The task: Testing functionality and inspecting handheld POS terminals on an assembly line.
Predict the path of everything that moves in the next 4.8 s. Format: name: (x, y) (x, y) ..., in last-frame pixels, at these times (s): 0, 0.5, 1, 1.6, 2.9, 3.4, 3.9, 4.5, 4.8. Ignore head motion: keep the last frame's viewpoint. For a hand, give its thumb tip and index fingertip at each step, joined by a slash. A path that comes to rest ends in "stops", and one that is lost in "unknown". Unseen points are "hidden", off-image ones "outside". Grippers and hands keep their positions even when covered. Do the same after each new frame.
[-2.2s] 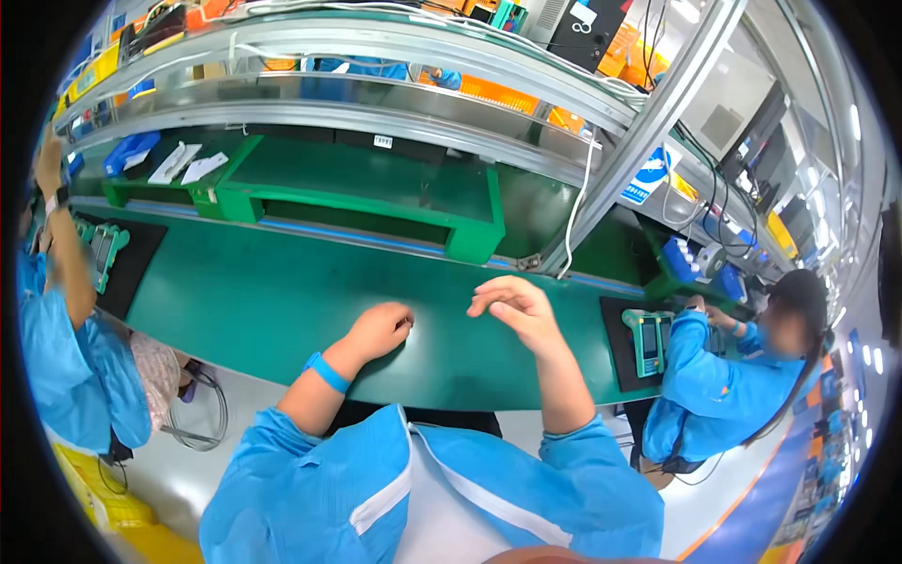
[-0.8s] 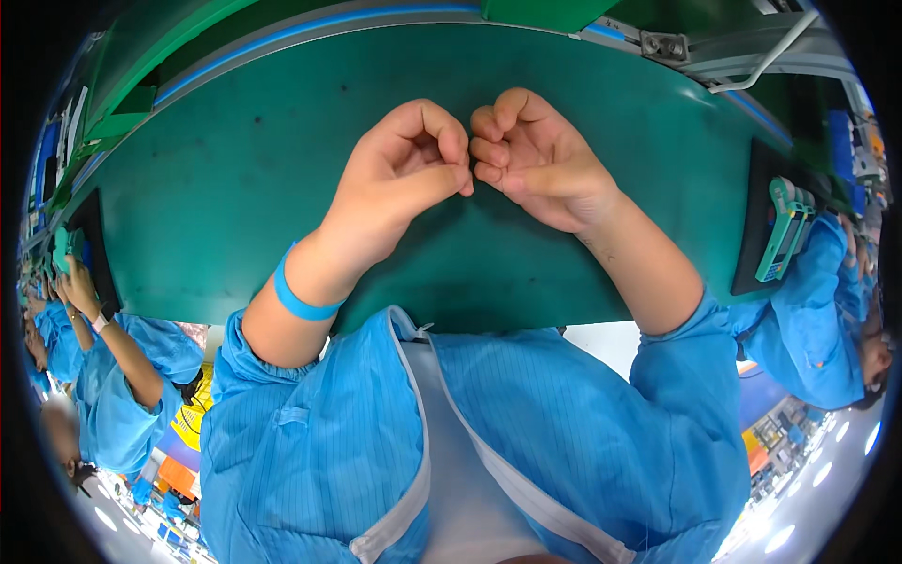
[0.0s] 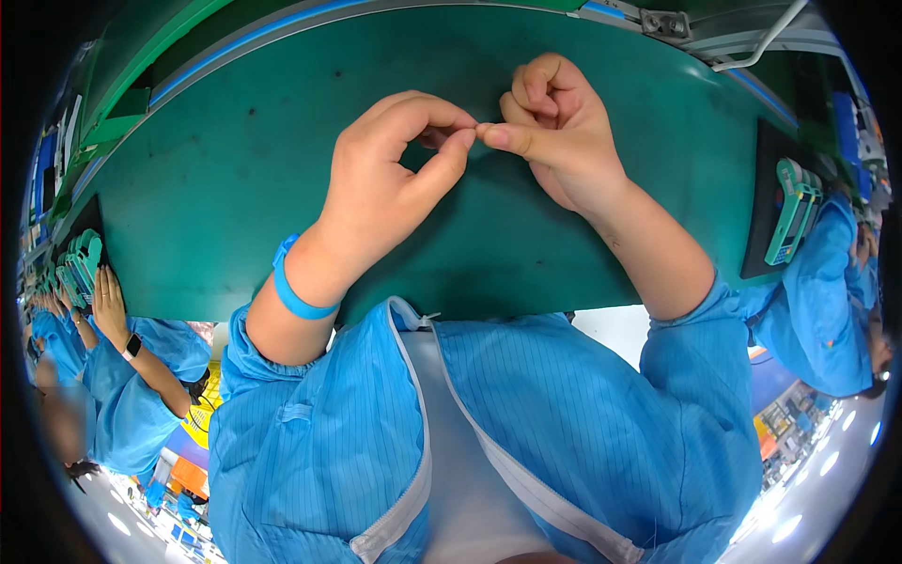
left hand: (462, 138)/(464, 125) (458, 141)/(465, 134) (454, 138)/(455, 132) (446, 115)/(447, 106) (426, 157)/(460, 140) (438, 158)/(451, 131) (438, 146)/(446, 119) (424, 131)/(426, 115) (407, 112)/(430, 105)
right hand: (488, 143)/(540, 103) (489, 150)/(549, 125) (485, 144)/(537, 126) (505, 259)/(502, 226) (611, 262)/(585, 244) (614, 243)/(585, 235) (594, 229)/(570, 225) (532, 160)/(532, 170) (520, 155)/(518, 162)

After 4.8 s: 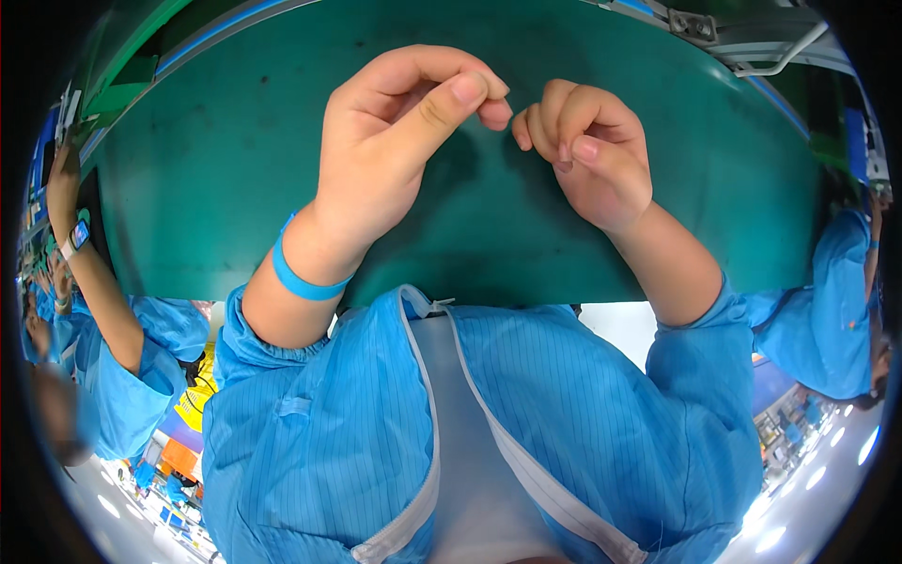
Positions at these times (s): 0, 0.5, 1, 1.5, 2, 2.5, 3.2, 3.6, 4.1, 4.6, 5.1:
left hand: (467, 88)/(490, 83) (471, 89)/(520, 83) (483, 109)/(514, 100) (482, 123)/(499, 113) (504, 115)/(499, 146) (510, 119)/(524, 148) (496, 91)/(509, 120) (460, 59)/(484, 91) (545, 281)/(526, 262) (578, 320)/(575, 295) (605, 347)/(593, 323)
right hand: (580, 150)/(573, 156) (572, 148)/(566, 154) (566, 142)/(558, 151) (566, 154)/(558, 161) (625, 99)/(615, 149) (630, 86)/(620, 138) (618, 71)/(610, 119) (593, 52)/(589, 100) (596, 68)/(588, 97) (577, 64)/(570, 78) (581, 70)/(565, 69)

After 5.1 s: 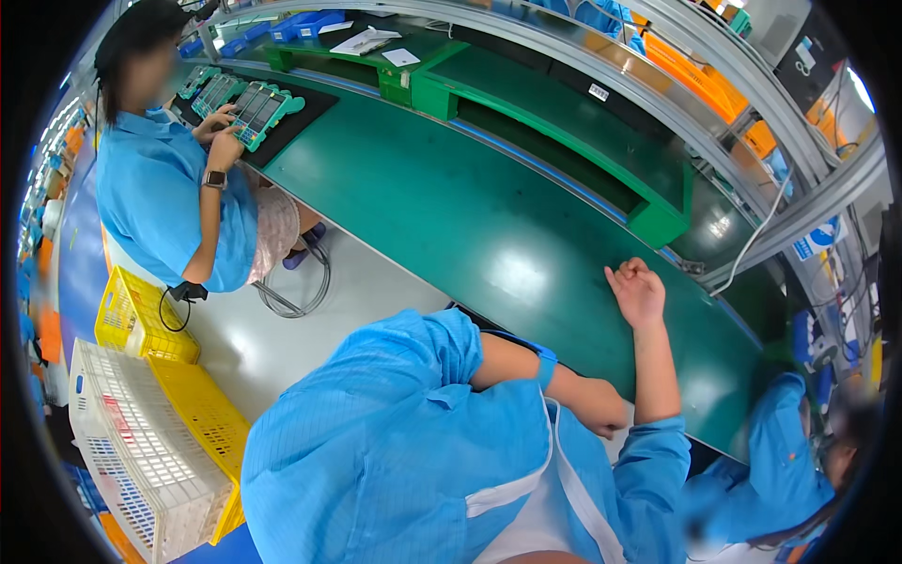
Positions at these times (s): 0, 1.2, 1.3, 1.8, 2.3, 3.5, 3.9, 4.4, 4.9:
black mat with three green POS terminals: (257, 111) (257, 111) (257, 111) (257, 111) (257, 111) (372, 146) (518, 242) (586, 288) (586, 288)
left hand: (611, 445)/(602, 433) (599, 325)/(600, 321) (598, 324)/(597, 327) (596, 326)/(578, 324) (603, 331)/(584, 323) (435, 216)/(443, 196) (576, 345)/(573, 339) (595, 385)/(598, 378) (575, 344)/(591, 315)
right hand: (641, 271)/(635, 270) (627, 277)/(620, 268) (623, 280)/(615, 271) (603, 277)/(592, 281) (595, 287)/(588, 287) (623, 275)/(616, 277) (628, 297)/(619, 299) (626, 339)/(640, 317) (622, 344)/(641, 316)

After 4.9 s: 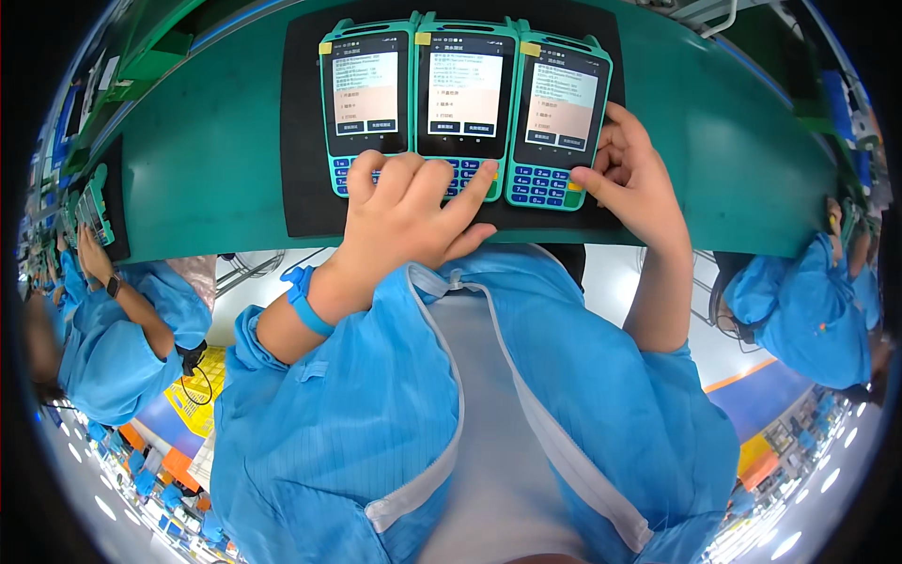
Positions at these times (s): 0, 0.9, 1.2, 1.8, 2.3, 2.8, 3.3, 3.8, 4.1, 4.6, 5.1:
black mat with three green POS terminals: (462, 113) (462, 113) (462, 113) (462, 113) (462, 113) (462, 113) (462, 113) (520, 106) (569, 101) (568, 101) (552, 92)
left hand: (486, 220)/(488, 167) (374, 181)/(363, 120) (352, 153)/(332, 94) (334, 106)/(297, 64) (361, 78)/(301, 34) (365, 73)/(309, 31) (281, 123)/(279, 127) (315, 111)/(319, 112) (359, 89)/(368, 100) (374, 62)/(380, 67) (365, 74)/(375, 82)
right hand: (574, 173)/(596, 106) (556, 165)/(556, 108) (482, 164)/(460, 97) (596, 105)/(629, 54) (524, 126)/(513, 82) (564, 139)/(562, 83) (651, 146)/(669, 95) (673, 123)/(673, 84) (693, 112)/(684, 83) (670, 98)/(672, 60) (683, 116)/(680, 61)

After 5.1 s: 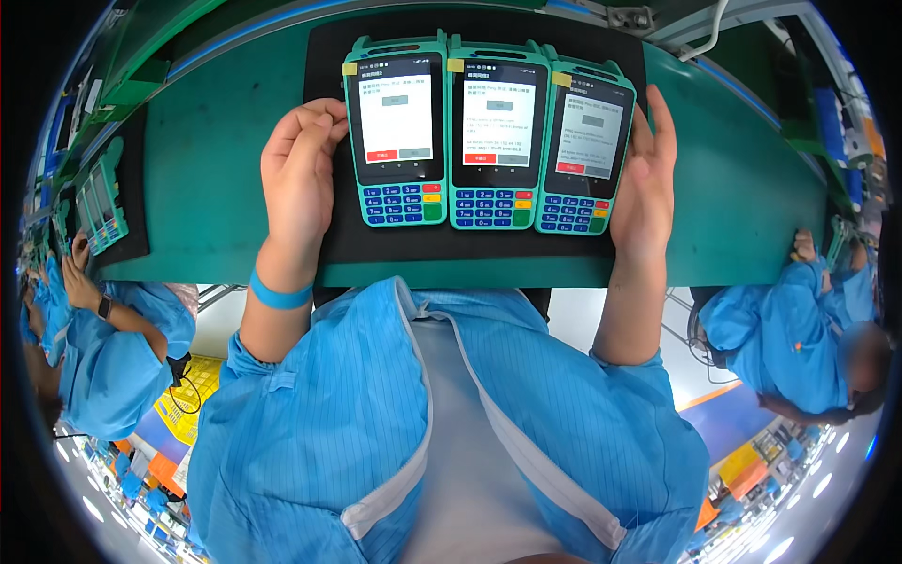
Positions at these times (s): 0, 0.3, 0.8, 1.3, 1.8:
black mat with three green POS terminals: (99, 202) (99, 202) (124, 204) (125, 204) (134, 243)
left hand: (318, 119)/(328, 127) (289, 162)/(277, 153) (231, 240)/(242, 208) (210, 204)/(206, 171) (290, 241)/(303, 220)
right hand: (638, 155)/(647, 89) (605, 159)/(649, 82) (637, 142)/(662, 88) (664, 129)/(678, 90) (692, 131)/(684, 107)

